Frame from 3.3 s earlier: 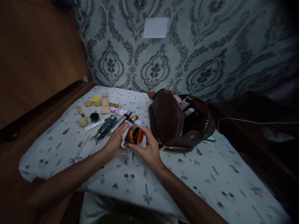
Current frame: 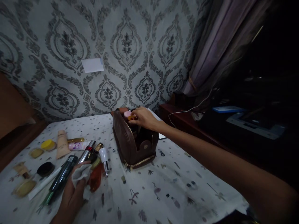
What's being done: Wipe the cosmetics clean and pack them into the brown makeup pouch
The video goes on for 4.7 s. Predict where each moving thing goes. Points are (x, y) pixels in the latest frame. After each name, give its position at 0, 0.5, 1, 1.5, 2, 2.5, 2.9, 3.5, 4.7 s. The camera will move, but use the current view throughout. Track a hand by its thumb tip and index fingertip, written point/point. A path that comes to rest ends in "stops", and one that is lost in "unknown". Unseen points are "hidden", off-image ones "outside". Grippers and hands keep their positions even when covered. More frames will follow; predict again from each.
white cleaning wipe: (82, 175) (55, 172) (59, 176) (76, 169) (72, 191) (109, 156) (122, 143) (120, 145) (122, 147)
green-lidded cream jar: (95, 161) (95, 161) (92, 160) (90, 162) (77, 181) (132, 166) (146, 148) (159, 126) hidden
left hand: (84, 172)/(88, 164) (52, 159)/(64, 160) (55, 161)/(68, 162) (77, 168)/(84, 156) (72, 194)/(74, 163) (110, 151)/(122, 138) (119, 141)/(127, 133) (120, 144)/(127, 133) (118, 146)/(129, 133)
right hand: (130, 120)/(132, 117) (95, 173)/(94, 177) (86, 169)/(91, 158) (81, 174)/(80, 150) (68, 198)/(68, 169) (130, 175)/(129, 150) (146, 153)/(144, 133) (158, 128)/(159, 116) (133, 138)/(135, 143)

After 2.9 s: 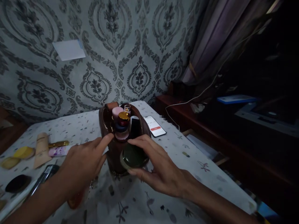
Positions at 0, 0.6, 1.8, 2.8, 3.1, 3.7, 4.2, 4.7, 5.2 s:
white cleaning wipe: (105, 151) (102, 154) (105, 155) (95, 206) (69, 204) (34, 205) (3, 205) (34, 213) (67, 187)
green-lidded cream jar: (134, 157) (150, 127) hidden hidden hidden hidden hidden hidden hidden
small black-lidded jar: (18, 184) (18, 184) (18, 184) (18, 184) (18, 184) (15, 187) (31, 184) (84, 179) (84, 191)
left hand: (99, 150)/(112, 136) (101, 152)/(111, 137) (101, 153)/(114, 136) (92, 204)/(103, 197) (69, 201)/(81, 193) (20, 183)/(12, 185) (20, 185)/(34, 176) (37, 186)/(59, 179) (61, 186)/(75, 171)
right hand: (130, 170)/(127, 142) (146, 132)/(148, 116) (123, 140)/(125, 145) (132, 162)/(127, 158) (113, 182)/(100, 187) (75, 190)/(74, 187) (76, 189)/(79, 177) (69, 200)/(76, 174) (72, 211)/(74, 190)

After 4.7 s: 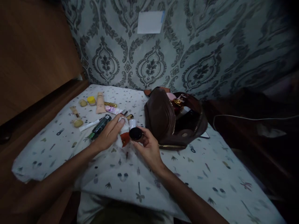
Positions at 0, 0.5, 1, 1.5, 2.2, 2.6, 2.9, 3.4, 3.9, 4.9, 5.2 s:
white cleaning wipe: (120, 134) (133, 131) (131, 136) (128, 140) (128, 140) (124, 143) (124, 144) (123, 149) (126, 146) (130, 151) (132, 150)
small black-lidded jar: (135, 134) (133, 141) (137, 135) (136, 134) (134, 138) (131, 140) (131, 141) (133, 138) (137, 137) (195, 116) (196, 111)
left hand: (126, 120)/(130, 124) (132, 128)/(138, 124) (132, 131)/(138, 123) (129, 128)/(135, 121) (131, 131)/(135, 129) (130, 129)/(133, 131) (130, 129)/(133, 131) (130, 125)/(135, 137) (133, 130)/(139, 134) (136, 141)/(139, 133) (136, 145)/(137, 139)
right hand: (130, 140)/(134, 127) (129, 147)/(131, 136) (130, 142)/(135, 129) (130, 142)/(134, 130) (128, 144)/(134, 134) (128, 148)/(130, 133) (127, 149)/(130, 134) (130, 146)/(136, 132) (131, 143)/(141, 136) (200, 119)/(195, 111) (192, 115)/(194, 104)

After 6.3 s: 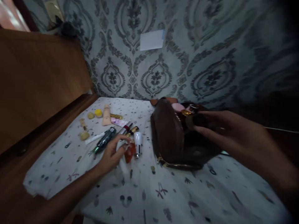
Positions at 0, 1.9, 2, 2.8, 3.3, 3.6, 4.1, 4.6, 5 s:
white cleaning wipe: (122, 156) (160, 173) (157, 171) (94, 133) (68, 130) (73, 130) hidden hidden hidden
left hand: (127, 144)/(129, 143) (160, 177)/(175, 162) (156, 176)/(170, 164) (101, 121)/(101, 119) (67, 115)/(67, 116) (76, 123)/(79, 121) (83, 127)/(86, 125) (86, 126)/(89, 122) (89, 118)/(92, 114)
right hand: (193, 125)/(193, 114) (220, 121)/(209, 121) (222, 132)/(212, 135) (118, 163)/(116, 168) (112, 170)/(109, 173) (112, 166)/(109, 171) stops

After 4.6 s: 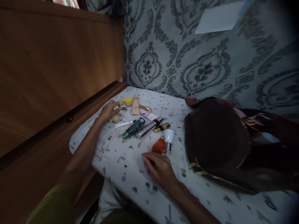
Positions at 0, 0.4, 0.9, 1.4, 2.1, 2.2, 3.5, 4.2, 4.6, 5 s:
white cleaning wipe: hidden hidden hidden (145, 137) (165, 150) (161, 148) (153, 150) (219, 207) hidden hidden
small yellow-lidded jar: (128, 101) (128, 101) (128, 101) (163, 137) (172, 146) (169, 145) (167, 150) outside outside (265, 167)
left hand: (119, 111)/(121, 108) (122, 104)/(124, 102) (131, 104)/(129, 99) (165, 146)/(169, 137) (181, 134)/(186, 142) (173, 128)/(180, 137) (167, 129)/(171, 135) (269, 202)/(257, 162) (239, 198)/(260, 186) (236, 199)/(255, 186)
right hand: (145, 156)/(140, 158) (145, 156)/(141, 159) (147, 156)/(142, 158) (158, 144)/(162, 129) (166, 151)/(169, 139) (165, 152)/(166, 141) (160, 155)/(168, 142) outside (295, 159)/(297, 142) (271, 178)/(256, 163)

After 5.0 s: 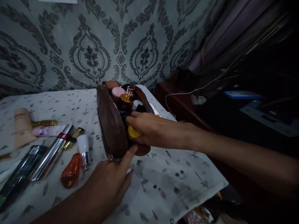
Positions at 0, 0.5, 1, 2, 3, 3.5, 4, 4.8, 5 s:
white cleaning wipe: hidden hidden hidden hidden hidden (52, 162) (46, 190) (49, 186) (50, 185)
small yellow-lidded jar: (134, 131) hidden hidden hidden (130, 136) stops
white bottle with silver cap: (84, 151) (84, 151) (84, 151) (84, 151) (80, 151) (84, 152) (70, 157) stops
left hand: (129, 171)/(136, 147) (128, 170)/(137, 147) (128, 173)/(136, 147) (92, 161)/(102, 158) (60, 147)/(77, 137) (69, 161)/(75, 141) (45, 156)/(60, 156) unknown
right hand: (138, 137)/(130, 131) (132, 133)/(133, 133) (130, 134)/(127, 134) (128, 136)/(127, 140) (87, 189)/(86, 160) (76, 161)/(77, 150) (52, 165)/(57, 162) (52, 176)/(67, 155) (56, 175)/(63, 156)

